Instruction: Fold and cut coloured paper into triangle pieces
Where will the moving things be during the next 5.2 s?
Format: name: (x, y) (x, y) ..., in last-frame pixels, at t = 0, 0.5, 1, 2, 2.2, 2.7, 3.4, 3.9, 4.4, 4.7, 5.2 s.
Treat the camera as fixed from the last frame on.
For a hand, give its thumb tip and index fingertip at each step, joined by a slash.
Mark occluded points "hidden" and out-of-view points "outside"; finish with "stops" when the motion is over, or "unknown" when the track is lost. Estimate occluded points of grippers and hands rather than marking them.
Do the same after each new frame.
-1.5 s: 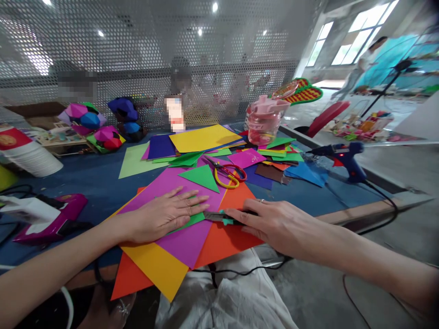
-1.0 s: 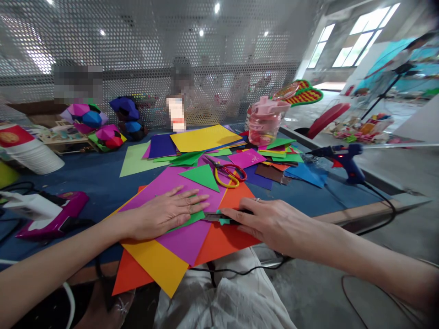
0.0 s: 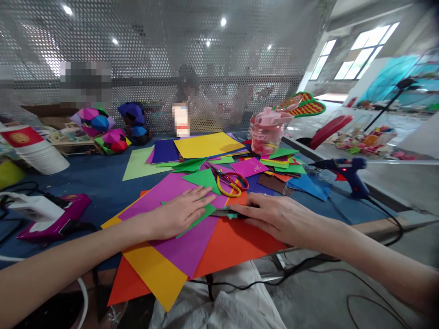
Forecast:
black and green utility knife: (241, 214) (240, 217) (236, 217) (230, 225) (228, 225) (224, 228) (220, 233) (218, 234) (215, 234) stops
right hand: (246, 219)/(230, 209) (246, 222)/(228, 211) (243, 225)/(226, 213) (241, 234)/(221, 219) (238, 233)/(218, 219) (237, 236)/(216, 222) (237, 240)/(212, 226) (235, 246)/(209, 229) (233, 245)/(206, 229) (230, 245)/(205, 230) (227, 246)/(204, 231)

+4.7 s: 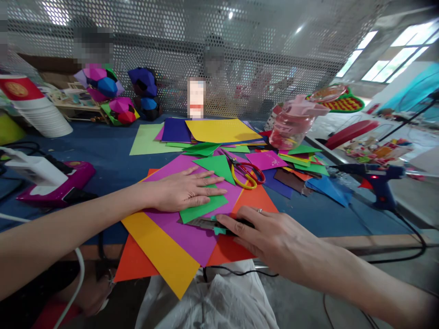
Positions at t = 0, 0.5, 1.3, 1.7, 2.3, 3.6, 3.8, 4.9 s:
black and green utility knife: (230, 227) (231, 227) (290, 190) (302, 184) (320, 181) stops
green folded paper triangle: hidden hidden (192, 188) (194, 187) (191, 192) (202, 196) (203, 196) (199, 196)
green paper rectangle: hidden hidden (202, 206) (206, 203) (204, 203) (308, 160) (320, 155) (316, 167)
green folded paper triangle: (217, 165) (217, 165) (217, 165) (217, 165) (217, 165) (217, 165) (217, 165) (218, 181)
right hand: (243, 238)/(219, 219) (241, 238)/(218, 220) (294, 204)/(279, 178) (277, 185)/(269, 168) (212, 213)/(198, 179) unknown

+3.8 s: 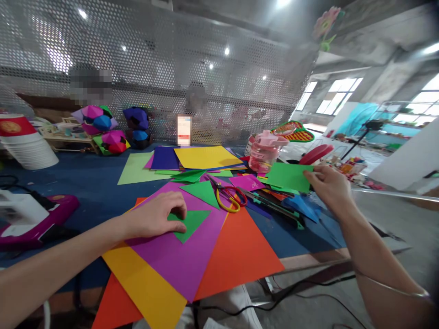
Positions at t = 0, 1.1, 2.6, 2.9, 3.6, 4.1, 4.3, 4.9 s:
green folded paper triangle: (189, 223) (186, 223) (138, 152) (139, 160) (142, 176) (130, 176) stops
green paper rectangle: (288, 177) (285, 189) stops
green folded paper triangle: (202, 192) (204, 206) (146, 185) (133, 185) (141, 185) stops
stack of green paper triangles: (189, 176) (189, 176) (151, 179) (138, 180) (144, 177) stops
red and yellow scissors: (225, 194) (225, 194) (225, 194) (225, 194) (226, 193) (227, 193) (227, 193) (233, 189)
left hand: (187, 227)/(183, 218) (186, 229)/(190, 209) (131, 154)/(125, 138) unknown
right hand: (306, 171)/(307, 172) (200, 195)/(205, 189) (168, 184)/(156, 182) (153, 186)/(140, 182) (205, 194)/(190, 187) (221, 182)/(224, 182) (220, 186)/(227, 184) (231, 184)/(233, 185)

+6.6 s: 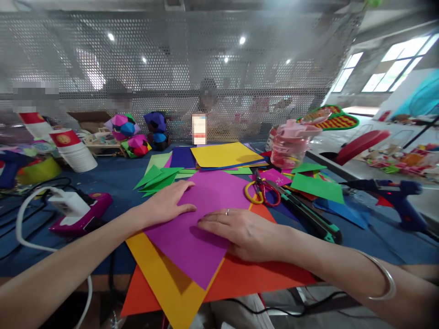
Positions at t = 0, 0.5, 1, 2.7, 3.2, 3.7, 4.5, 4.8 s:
magenta paper sheet: (198, 223) (191, 217) (177, 242) (205, 234) (212, 239) (206, 245) (202, 244) (202, 244)
left hand: (198, 203)/(197, 185) (160, 257)/(205, 229) (122, 281)/(156, 261) (136, 245)/(154, 244) unknown
right hand: (221, 241)/(197, 228) (222, 230)/(199, 220) (263, 215)/(229, 203) (269, 226)/(263, 216) (257, 221)/(266, 201) (255, 225)/(261, 199) (241, 242)/(226, 216) (243, 241)/(227, 214)

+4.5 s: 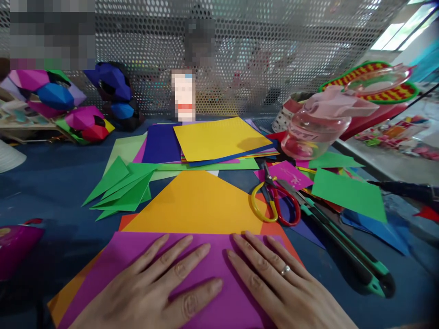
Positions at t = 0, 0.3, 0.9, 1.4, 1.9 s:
magenta paper sheet: (192, 281) (192, 280) (197, 278) (197, 294) (196, 290)
left hand: outside/(222, 281) outside/(219, 280) (190, 320)/(212, 264) outside/(209, 280) outside/(202, 275)
right hand: (250, 296)/(227, 256) (252, 291)/(228, 251) (238, 320)/(230, 243) (265, 294)/(235, 257) (262, 289)/(233, 251)

